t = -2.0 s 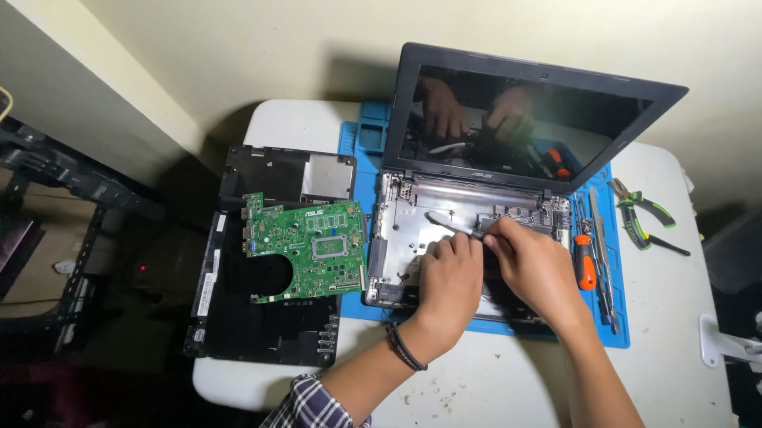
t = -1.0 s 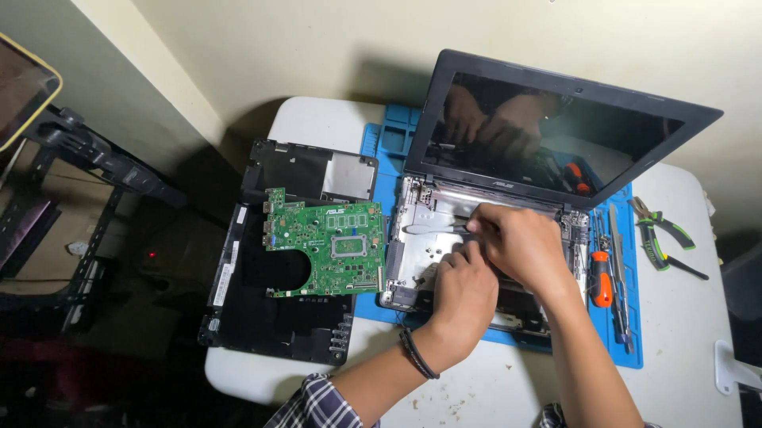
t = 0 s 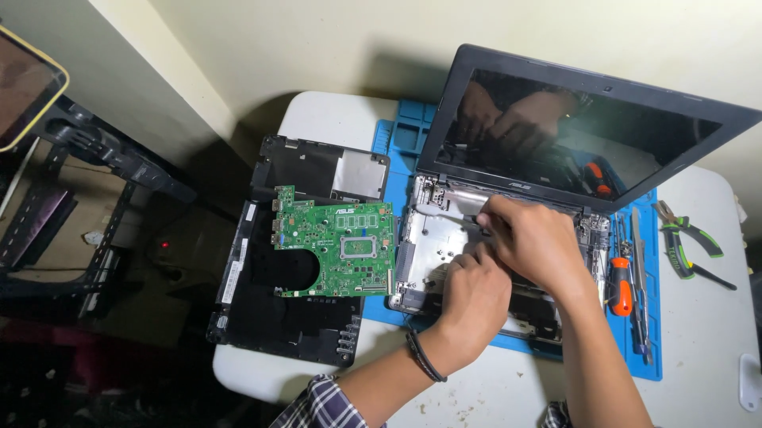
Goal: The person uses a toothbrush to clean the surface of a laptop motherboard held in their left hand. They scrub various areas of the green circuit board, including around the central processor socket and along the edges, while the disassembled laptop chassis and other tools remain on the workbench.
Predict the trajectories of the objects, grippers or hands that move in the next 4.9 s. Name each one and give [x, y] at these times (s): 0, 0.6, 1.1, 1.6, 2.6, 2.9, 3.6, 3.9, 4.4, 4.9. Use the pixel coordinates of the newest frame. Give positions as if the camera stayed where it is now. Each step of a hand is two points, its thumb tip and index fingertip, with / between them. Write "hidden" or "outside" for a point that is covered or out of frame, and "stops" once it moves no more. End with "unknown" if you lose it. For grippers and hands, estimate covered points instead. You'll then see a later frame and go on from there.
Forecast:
white and grey toothbrush: [473, 220] [454, 259] [540, 238] [516, 257] [468, 297] [499, 307] [535, 271] [561, 255] [579, 251] [591, 248]
left hand: [487, 277]/[488, 278] [490, 287]/[494, 285] [469, 265]/[476, 275] [466, 242]/[475, 245] [477, 237]/[469, 247] [470, 241]/[466, 251] [470, 255]/[471, 264] [476, 252]/[470, 268] [490, 250]/[485, 247] [482, 249]/[485, 243]
right hand: [489, 217]/[500, 226] [467, 247]/[483, 250] [564, 235]/[567, 249] [478, 288]/[486, 294] [479, 291]/[483, 297] [511, 306]/[523, 309] [552, 272]/[556, 277] [575, 257]/[578, 261] [592, 252]/[594, 259] [611, 253]/[609, 263]

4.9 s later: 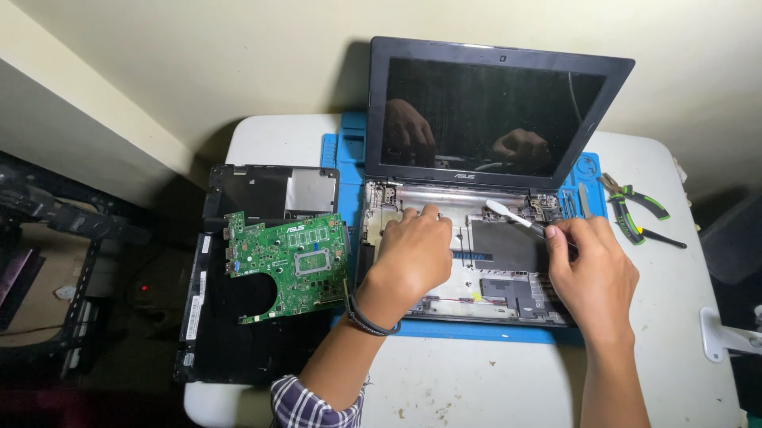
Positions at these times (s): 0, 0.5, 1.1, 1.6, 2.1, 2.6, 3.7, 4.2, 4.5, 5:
white and grey toothbrush: [537, 228] [535, 234] [554, 255] [562, 256] [565, 264] [499, 287] [472, 286] [471, 288] [478, 285] [476, 283]
orange-handled screwdriver: [574, 244] [574, 244] [574, 244] [582, 249] [577, 263] [513, 260] [461, 255] [465, 253] stops
slim precision screwdriver with blue cap: hidden hidden hidden hidden [565, 264] [494, 259] hidden hidden hidden hidden
left hand: [436, 245]/[440, 239] [442, 261]/[442, 228] [438, 261]/[441, 221] [436, 262]/[441, 219] [439, 265]/[443, 221] [416, 226]/[434, 219] [428, 236]/[427, 244] [431, 242]/[430, 247] [428, 246]/[425, 254] [431, 248]/[426, 259]
right hand: [554, 230]/[556, 241] [531, 244]/[556, 237] [575, 268]/[581, 264] [577, 275]/[598, 264] [580, 291]/[591, 288] [515, 297]/[535, 262] [474, 276]/[476, 253] [468, 280]/[474, 254] [474, 273]/[481, 264] [475, 270]/[481, 257]

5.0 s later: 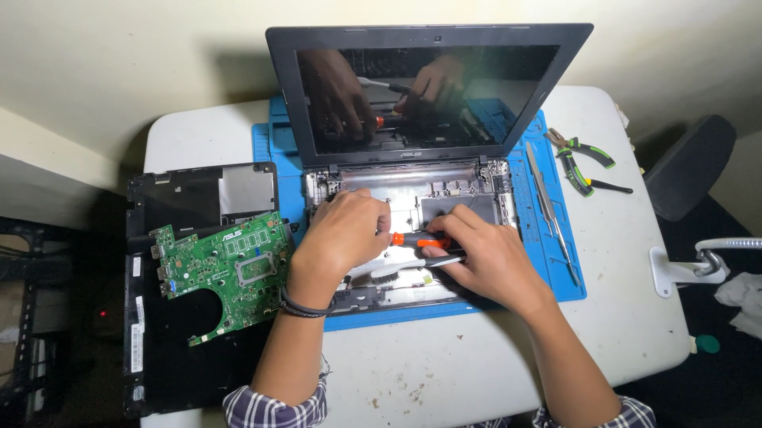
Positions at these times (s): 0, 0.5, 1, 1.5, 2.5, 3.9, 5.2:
white and grey toothbrush: [429, 263] [505, 228] [519, 218] [534, 204] [547, 200] [564, 181] [434, 223]
green and black pliers: [576, 158] [576, 158] [576, 158] [576, 158] [576, 158] [576, 158] [381, 207]
left hand: [382, 232]/[378, 244] [380, 223]/[375, 243] [397, 226]/[401, 221] [416, 238]/[413, 225] [428, 267]/[420, 210] [456, 285]/[502, 233] [467, 306]/[461, 292]
right hand: [426, 249]/[430, 234] [490, 221]/[501, 222] [541, 223]/[540, 219] [557, 215]/[554, 214] [570, 221]/[566, 207] [581, 204]/[586, 189] [455, 230]/[431, 218]

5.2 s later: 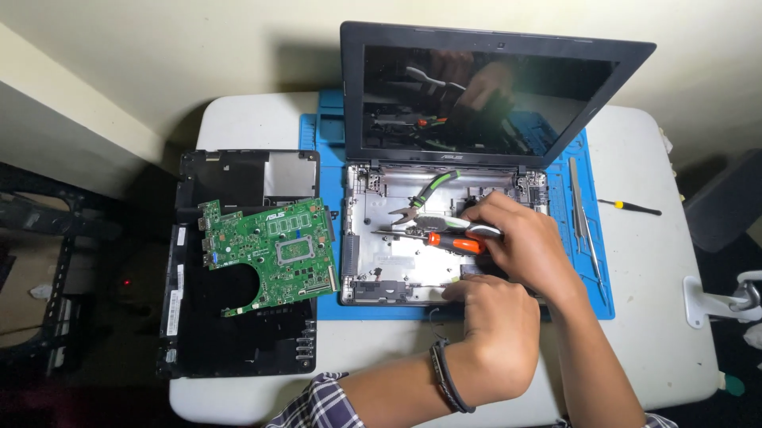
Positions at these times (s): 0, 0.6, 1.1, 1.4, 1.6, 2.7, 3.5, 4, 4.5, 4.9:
white and grey toothbrush: [472, 227] [498, 221] [435, 192] [350, 220] [335, 230] [402, 214] [549, 197] [526, 182] [471, 201] [456, 209]
green laptop motherboard: [270, 252] [270, 252] [270, 252] [270, 252] [270, 252] [314, 240] [434, 213] [417, 218] stops
green and black pliers: [426, 204] [398, 207] [398, 207] [398, 207] [398, 207] [398, 207] hidden hidden hidden hidden
left hand: [496, 312]/[489, 298] [486, 306]/[497, 310] [475, 253]/[481, 220] [477, 242]/[476, 219] [478, 240]/[471, 221] [410, 220]/[421, 224] [368, 182]/[440, 154] [347, 173]/[435, 149] [360, 174]/[439, 150] [359, 174]/[440, 152]
right hand: [491, 236]/[469, 222] [483, 220]/[479, 216] [416, 209]/[431, 225] [352, 240]/[373, 248] [333, 253]/[356, 262] [374, 246]/[399, 262] [499, 225]/[514, 248] [514, 201]/[512, 205] [459, 216]/[459, 194] [462, 214]/[457, 205]

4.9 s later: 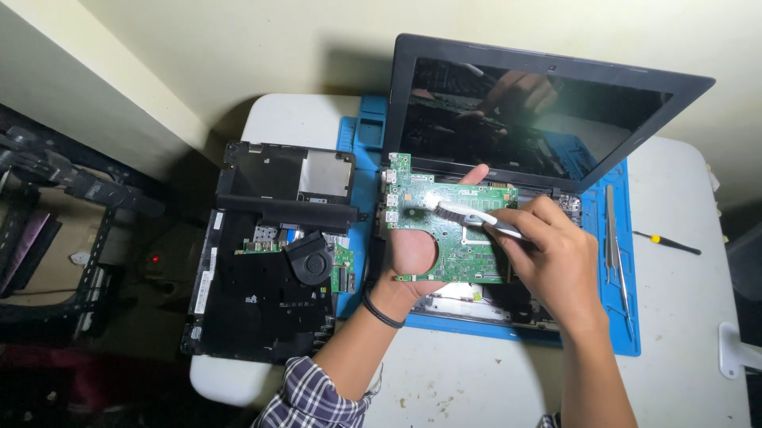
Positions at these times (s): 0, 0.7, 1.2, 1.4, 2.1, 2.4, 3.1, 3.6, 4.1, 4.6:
white and grey toothbrush: [491, 221] [530, 217] [487, 244] [486, 246] [598, 230] [595, 245] [643, 234] [461, 214] [442, 212] [447, 208]
left hand: [397, 177]/[480, 163] [408, 175]/[481, 164] [413, 202]/[485, 169] [412, 182]/[485, 170] [411, 180]/[475, 159] [420, 187]/[478, 161] [405, 181]/[479, 161] [400, 174]/[475, 162] [412, 175]/[478, 166] [411, 172]/[465, 162]
right hand: [496, 227]/[493, 218] [529, 219]/[534, 223] [508, 243]/[495, 225] [505, 240]/[496, 225] [601, 245]/[601, 259] [602, 260]/[613, 278] [630, 242]/[635, 266] [489, 219]/[482, 208] [469, 208]/[475, 219] [468, 210]/[474, 212]

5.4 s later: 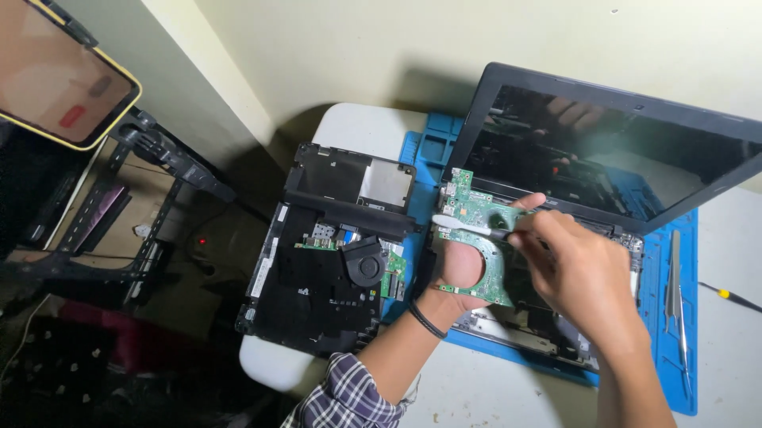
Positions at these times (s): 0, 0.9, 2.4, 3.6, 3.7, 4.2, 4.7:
white and grey toothbrush: [495, 233] [516, 241] [486, 231] [496, 218] [505, 211] [509, 206] [527, 199]
green laptop motherboard: [492, 244] [496, 242] [497, 248] [498, 248] [501, 247] [505, 251] [506, 254]
left hand: [470, 190]/[540, 197] [471, 193]/[529, 194] [469, 198]/[539, 206] [469, 193]/[531, 198] [476, 194]/[539, 199] [471, 193]/[523, 196] [441, 194]/[482, 195]
right hand: [524, 237]/[536, 240] [539, 242]/[543, 241] [519, 224]/[536, 239] [529, 213]/[528, 223] [535, 209]/[528, 218] [537, 206]/[535, 214] [558, 199]/[560, 215]

